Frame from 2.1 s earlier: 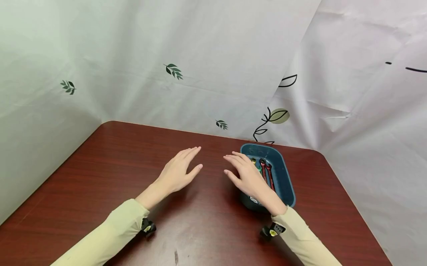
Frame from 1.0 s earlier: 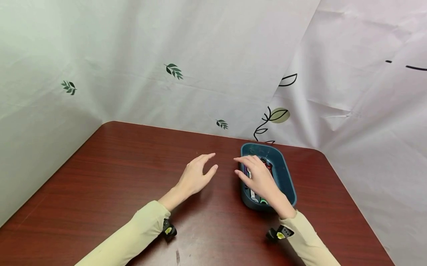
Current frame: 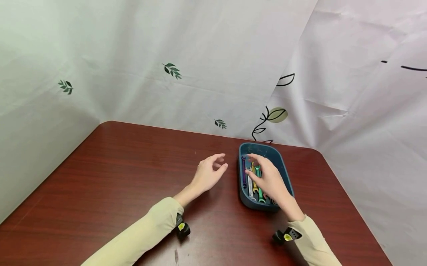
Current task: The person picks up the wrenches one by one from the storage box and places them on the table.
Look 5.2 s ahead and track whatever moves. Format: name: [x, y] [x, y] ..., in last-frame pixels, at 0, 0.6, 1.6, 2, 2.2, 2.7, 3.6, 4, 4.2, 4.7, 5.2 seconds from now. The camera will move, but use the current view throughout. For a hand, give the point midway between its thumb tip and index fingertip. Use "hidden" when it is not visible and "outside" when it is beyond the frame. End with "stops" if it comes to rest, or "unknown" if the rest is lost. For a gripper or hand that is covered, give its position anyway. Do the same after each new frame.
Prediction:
left hand: [224, 160] [227, 159] [236, 161] [238, 160] [240, 159] [245, 159] [255, 158] [256, 159] [258, 160] [262, 161] [265, 161]
right hand: [244, 165] [253, 169] [264, 171] [268, 169] [270, 168] [278, 168] [287, 166] [287, 167] [286, 168] stops

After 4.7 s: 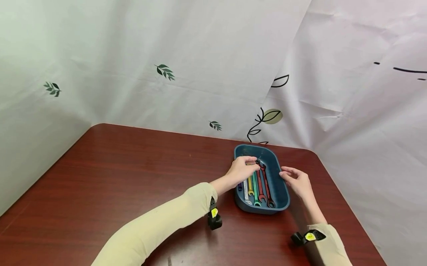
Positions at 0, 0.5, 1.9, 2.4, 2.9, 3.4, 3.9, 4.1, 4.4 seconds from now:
left hand: [258, 163] [260, 164] [264, 170] stops

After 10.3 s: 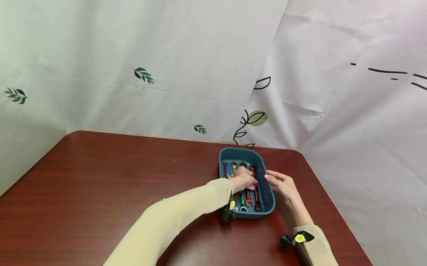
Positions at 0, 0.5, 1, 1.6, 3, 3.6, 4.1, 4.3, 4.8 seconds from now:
large dark red combination wrench: [256, 188] [255, 187] [256, 188] [257, 187] [255, 187] [254, 186] [253, 184] [252, 184] [250, 182]
left hand: [254, 180] [254, 179] [255, 180] [255, 178] [252, 178] [252, 176] [250, 175] [249, 175] [247, 173]

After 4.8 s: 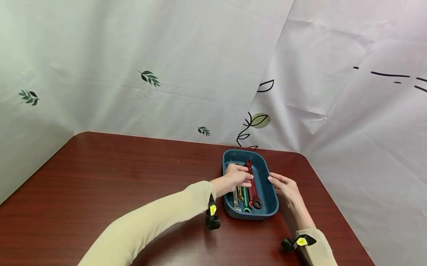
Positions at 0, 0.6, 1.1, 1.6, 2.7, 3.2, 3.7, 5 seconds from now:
large dark red combination wrench: [253, 183] [250, 181] [248, 179] [245, 180] [238, 181] [232, 181] [229, 182] [217, 183]
left hand: [250, 174] [247, 171] [243, 169] [241, 170] [234, 170] [228, 170] [224, 171] [212, 173]

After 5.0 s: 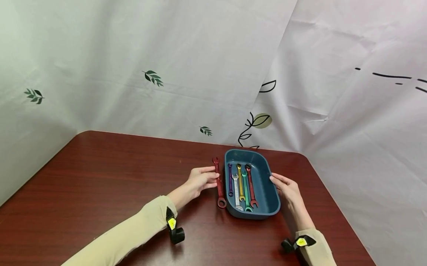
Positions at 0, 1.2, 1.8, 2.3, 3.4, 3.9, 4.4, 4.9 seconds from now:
large dark red combination wrench: [219, 183] [216, 187] [217, 190] stops
left hand: [214, 173] [212, 178] [213, 180] [213, 181] stops

